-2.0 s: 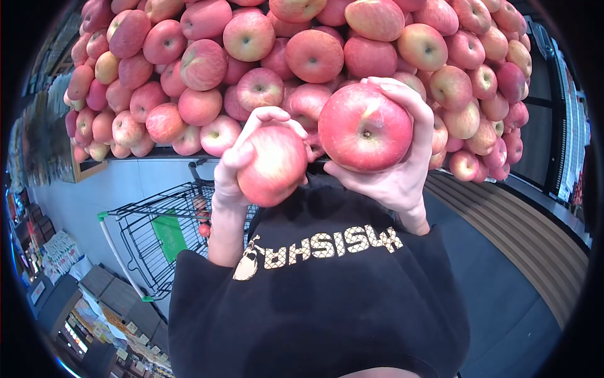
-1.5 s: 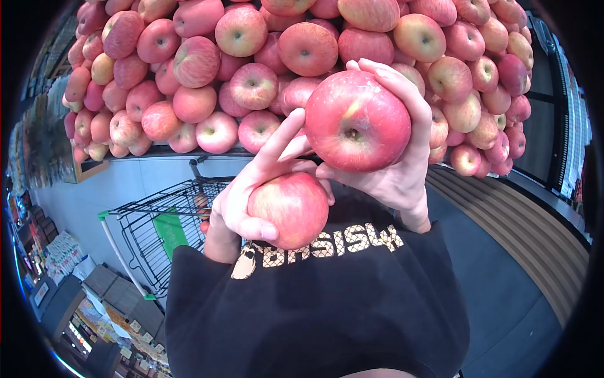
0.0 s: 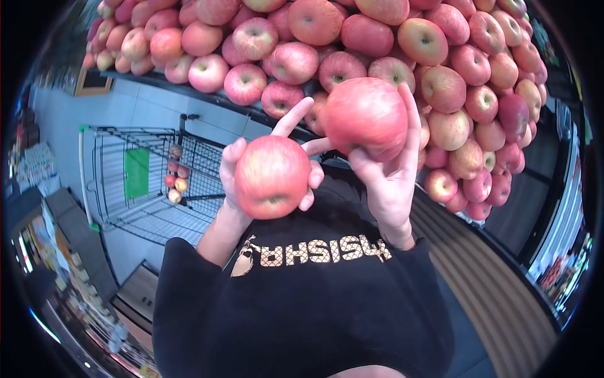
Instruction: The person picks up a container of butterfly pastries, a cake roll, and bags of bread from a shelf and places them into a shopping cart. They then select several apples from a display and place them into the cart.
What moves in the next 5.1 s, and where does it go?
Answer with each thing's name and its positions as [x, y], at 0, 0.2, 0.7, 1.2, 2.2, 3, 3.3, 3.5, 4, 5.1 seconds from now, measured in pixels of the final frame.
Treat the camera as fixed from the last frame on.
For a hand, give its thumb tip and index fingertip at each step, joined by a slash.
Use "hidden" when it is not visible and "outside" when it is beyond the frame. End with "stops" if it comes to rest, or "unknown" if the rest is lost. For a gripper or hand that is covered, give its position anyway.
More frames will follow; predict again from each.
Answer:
red apple with pale streaks: [273, 177] [276, 196] [212, 232] [183, 206] [180, 200] [182, 200] [182, 200] [182, 200] [182, 200] hidden
large deep red apple: [366, 118] [382, 151] [210, 229] [172, 177] [181, 161] [181, 158] [181, 158] [181, 158] [181, 158] hidden
left hand: [224, 135]/[310, 102] [249, 166]/[299, 150] [205, 237]/[198, 218] [186, 199]/[179, 210] [185, 195]/[176, 203] [209, 186]/[202, 178] [224, 177]/[205, 176] [223, 178]/[203, 177] [220, 185]/[194, 179] outside
right hand: [359, 152]/[396, 89] [415, 158]/[365, 127] [224, 228]/[213, 183] [171, 180]/[178, 163] [183, 165]/[186, 150] [222, 230]/[222, 221] [255, 212]/[252, 196] [268, 198]/[264, 179] [265, 180]/[259, 161] unknown

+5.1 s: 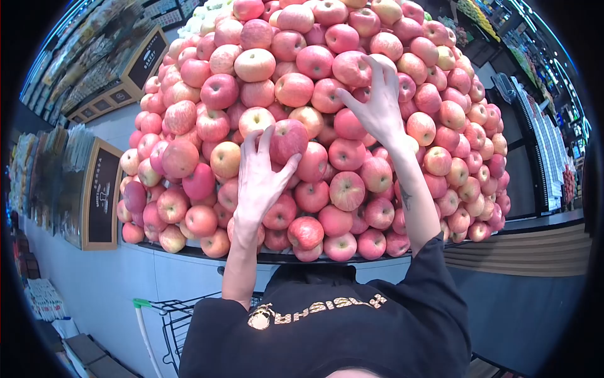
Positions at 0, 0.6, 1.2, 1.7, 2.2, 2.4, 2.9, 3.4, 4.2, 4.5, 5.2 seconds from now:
pink-red apple: [352, 68] [352, 68] [357, 67] [398, 71] [343, 146] [316, 173] [309, 180] [275, 213] [254, 239] [261, 254] [277, 262]
large streaked red apple: [289, 140] [289, 140] [289, 140] [289, 140] [289, 140] [289, 140] [289, 140] [289, 140] [295, 183] [306, 200] [315, 204]
left hand: [298, 159]/[274, 124] [302, 159]/[271, 123] [299, 160]/[267, 126] [300, 158]/[270, 124] [304, 156]/[273, 121] [321, 195]/[299, 140] [314, 209]/[293, 171] [304, 238]/[261, 179] [234, 250]/[252, 178] [242, 270]/[268, 194] [293, 294]/[276, 212]
right hand: [343, 94]/[368, 58] [337, 81]/[350, 47] [361, 82]/[356, 59] [443, 71]/[425, 64] [341, 169]/[353, 120] [318, 205]/[328, 136] [355, 196]/[320, 159] [281, 240]/[286, 183] [285, 210]/[301, 152] [292, 231]/[315, 164] [349, 184]/[305, 186]

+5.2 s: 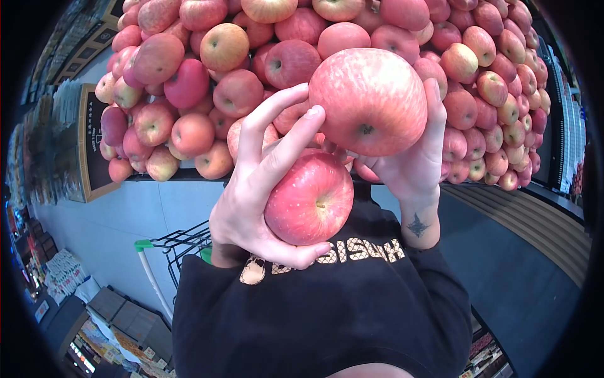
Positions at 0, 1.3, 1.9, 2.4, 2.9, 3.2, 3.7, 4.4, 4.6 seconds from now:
pink-red apple: [308, 198] [422, 298] [391, 303] [356, 293] [308, 290] [279, 274] [275, 268] stops
large streaked red apple: [367, 102] [468, 234] [411, 263] [362, 266] [325, 288] [288, 255] [275, 249] stops
left hand: [332, 250]/[314, 108] [394, 338]/[419, 264] [400, 286]/[382, 318] [347, 301]/[350, 286] [307, 287]/[304, 289] [286, 269]/[272, 276] [281, 265]/[267, 268] [285, 262]/[269, 271] [302, 266]/[293, 266]
right hand: [437, 79]/[354, 72] [505, 222]/[446, 233] [415, 272]/[415, 282] [363, 268]/[354, 268] [331, 296]/[316, 291] [289, 267]/[281, 249] [279, 260]/[268, 246] [285, 263]/[274, 249] [320, 286]/[313, 284]

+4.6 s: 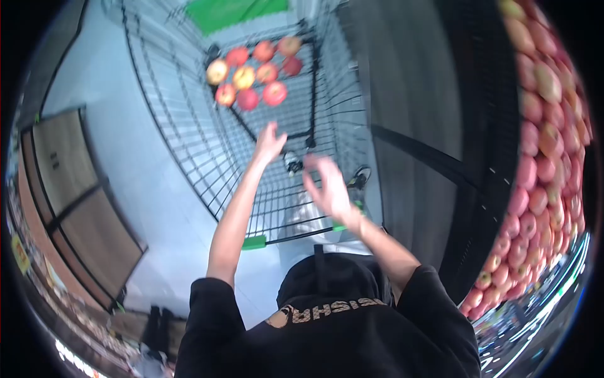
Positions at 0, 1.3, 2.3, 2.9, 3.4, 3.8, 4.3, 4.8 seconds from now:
pink-red apple: hidden [567, 145] [567, 145] [567, 145] [567, 145] [568, 147] [571, 148] [580, 161]
pink apple: hidden [575, 174] [575, 174] [575, 174] [577, 180] [576, 185] [575, 195] [585, 208]
left hand: [286, 136]/[275, 123] [565, 197]/[569, 187] [564, 161]/[569, 159] [572, 161]/[581, 161] [572, 161]/[582, 167] [573, 163]/[583, 166] unknown
right hand: [309, 179]/[312, 164] [538, 242]/[541, 241] [576, 184]/[580, 191] [579, 169]/[582, 183] [582, 178]/[582, 190] [582, 182]/[580, 194] [583, 199]/[577, 204] unknown

